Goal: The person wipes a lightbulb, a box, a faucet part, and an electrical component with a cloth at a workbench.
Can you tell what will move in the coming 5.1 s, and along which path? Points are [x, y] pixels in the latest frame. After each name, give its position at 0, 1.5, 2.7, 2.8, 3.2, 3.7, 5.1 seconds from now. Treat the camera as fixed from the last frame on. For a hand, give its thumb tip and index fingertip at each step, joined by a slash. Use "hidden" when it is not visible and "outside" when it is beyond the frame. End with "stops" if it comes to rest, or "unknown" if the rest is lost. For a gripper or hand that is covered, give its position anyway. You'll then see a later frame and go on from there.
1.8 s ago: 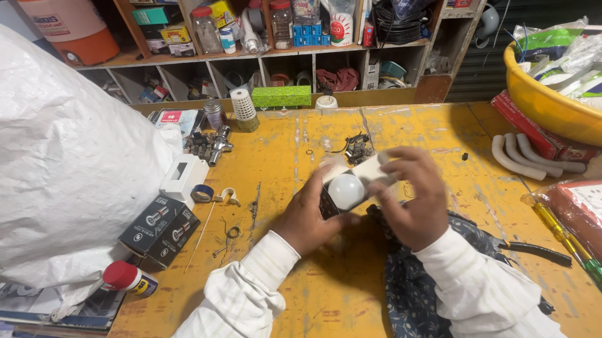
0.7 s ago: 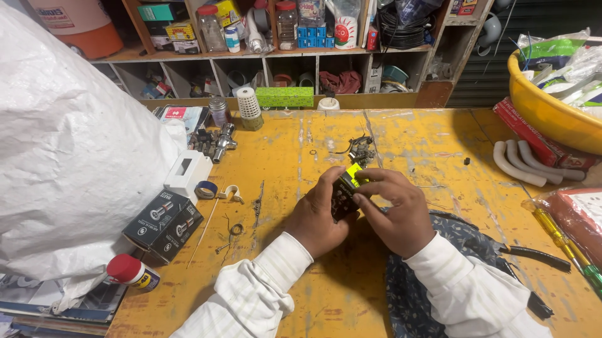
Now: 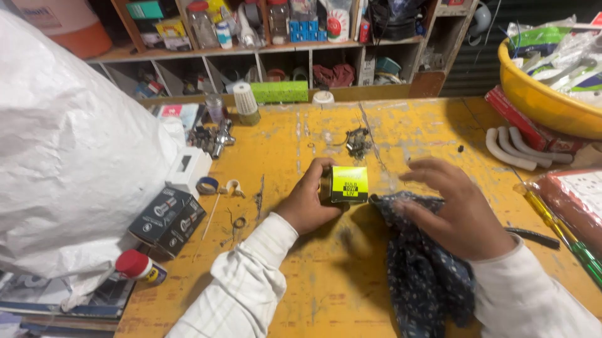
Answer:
black and lime-green lightbulb box: [344, 185] [358, 203] [319, 162] [321, 165] [335, 171] [335, 178] outside
blue floral cloth: [425, 263] [378, 216] [379, 206] [354, 189] [377, 215] [361, 208] [348, 214]
left hand: [346, 208]/[338, 166] [346, 220]/[363, 178] [294, 149]/[327, 147] [309, 153]/[345, 157] [305, 157]/[334, 150] [315, 156]/[340, 154] [374, 251]/[368, 231]
right hand: [398, 211]/[402, 184] [395, 217]/[377, 197] [406, 213]/[399, 182] [368, 227]/[355, 200] [403, 206]/[398, 183] [379, 214]/[373, 182] outside

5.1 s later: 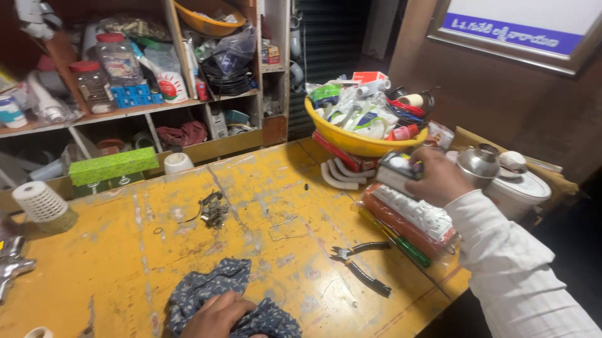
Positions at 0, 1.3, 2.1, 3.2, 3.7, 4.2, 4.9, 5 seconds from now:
black and lime-green lightbulb box: [400, 173] hidden [317, 157] stops
blue floral cloth: [226, 299] [221, 299] [229, 331] [226, 336] stops
chrome faucet valve: [9, 266] [9, 266] [9, 266] [9, 266] [9, 266] [9, 266] [39, 250] [42, 248]
left hand: [262, 329]/[254, 305] outside/[260, 311] outside outside outside outside [41, 253]/[45, 242] [45, 247]/[46, 240]
right hand: [408, 184]/[414, 162] [270, 192]/[276, 183] [213, 292]/[217, 283] outside/[196, 307] outside/[197, 307] outside/[198, 306] outside/[200, 312] outside/[203, 314]

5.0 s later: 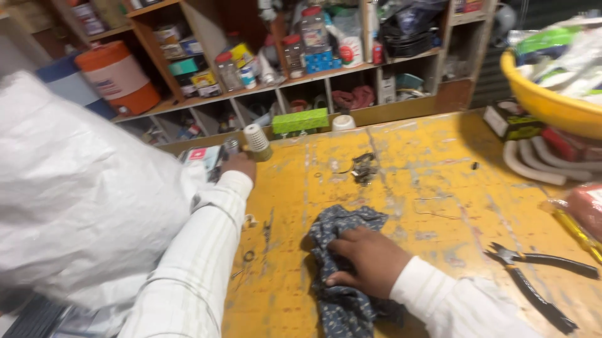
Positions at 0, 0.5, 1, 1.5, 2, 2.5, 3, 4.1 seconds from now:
blue floral cloth: [346, 268] [346, 268] [379, 244] [341, 236] [328, 281] [316, 266] [315, 289] [348, 291]
chrome faucet valve: [247, 165] [255, 161] [308, 209] [312, 211] [317, 212] [325, 207] [306, 214] [324, 221]
left hand: [247, 166]/[248, 161] [253, 157]/[251, 152] [289, 194]/[304, 193] [324, 221]/[337, 203] [300, 204]/[319, 192] [320, 209]/[332, 205] [292, 196]/[312, 194] [315, 207]/[331, 215]
right hand: [331, 283]/[332, 247] [327, 291]/[325, 242] [372, 223]/[368, 205] [349, 221]/[342, 208] [357, 250]/[344, 232] [327, 246]/[322, 231] [330, 268]/[325, 251] [348, 231]/[347, 221]

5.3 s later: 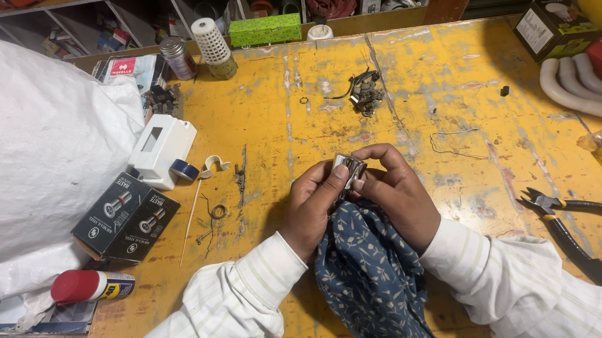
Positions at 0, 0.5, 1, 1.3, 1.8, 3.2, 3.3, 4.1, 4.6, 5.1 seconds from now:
blue floral cloth: [372, 270] [372, 270] [373, 271] [374, 278] [329, 259] [338, 270] [351, 274] [361, 277] stops
chrome faucet valve: [347, 177] [347, 177] [347, 178] [331, 190] [310, 157] [298, 172] [309, 175] [335, 179] stops
left hand: [340, 167]/[357, 172] [339, 168]/[358, 171] [335, 167]/[356, 172] [311, 159]/[344, 169] [289, 145]/[316, 151] [264, 136]/[317, 124] [281, 141]/[327, 132] [314, 158]/[352, 151] [320, 163]/[354, 152] [322, 163]/[355, 152]
right hand: [360, 182]/[356, 158] [360, 182]/[356, 160] [361, 183]/[356, 160] [357, 197]/[351, 161] [350, 219]/[338, 195] [357, 222]/[340, 214] [355, 201]/[341, 206] [346, 201]/[340, 210] stops

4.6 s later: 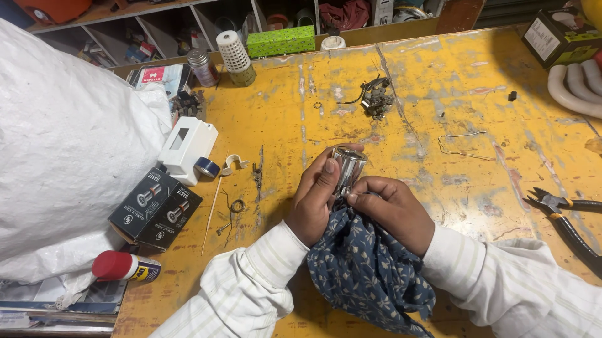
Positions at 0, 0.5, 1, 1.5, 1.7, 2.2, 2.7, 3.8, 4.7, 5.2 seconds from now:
left hand: [328, 158]/[359, 150] [329, 158]/[360, 151] [331, 157]/[360, 150] [330, 157]/[360, 150] [331, 157]/[360, 151] [335, 159]/[361, 150] [335, 158]/[361, 149] [333, 158]/[361, 149] [316, 154]/[345, 138] [321, 157]/[348, 139]

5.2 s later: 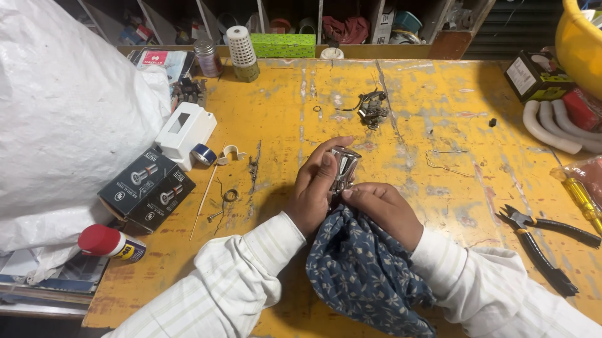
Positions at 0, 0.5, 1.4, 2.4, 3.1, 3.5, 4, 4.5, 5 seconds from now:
blue floral cloth: [362, 268] [361, 266] [348, 172] [317, 204] [333, 208] [332, 217] [366, 246] [325, 224] [336, 213]
chrome faucet valve: [342, 172] [345, 173] hidden [299, 142] [334, 156] [340, 153] [325, 166] [325, 160] [324, 155]
left hand: [327, 155]/[351, 142] [335, 159]/[354, 143] [322, 163]/[344, 148] [278, 135]/[304, 125] [316, 144]/[331, 152] [328, 147]/[336, 156] [316, 145]/[328, 138] [341, 166]/[343, 148] [311, 146]/[325, 135]
right hand: [350, 193]/[339, 203] [349, 193]/[342, 206] [330, 203]/[331, 155] [338, 223]/[314, 197] [349, 186]/[349, 164] [341, 207]/[344, 181] [360, 190]/[344, 181] [348, 179]/[355, 137] [337, 206]/[330, 183]

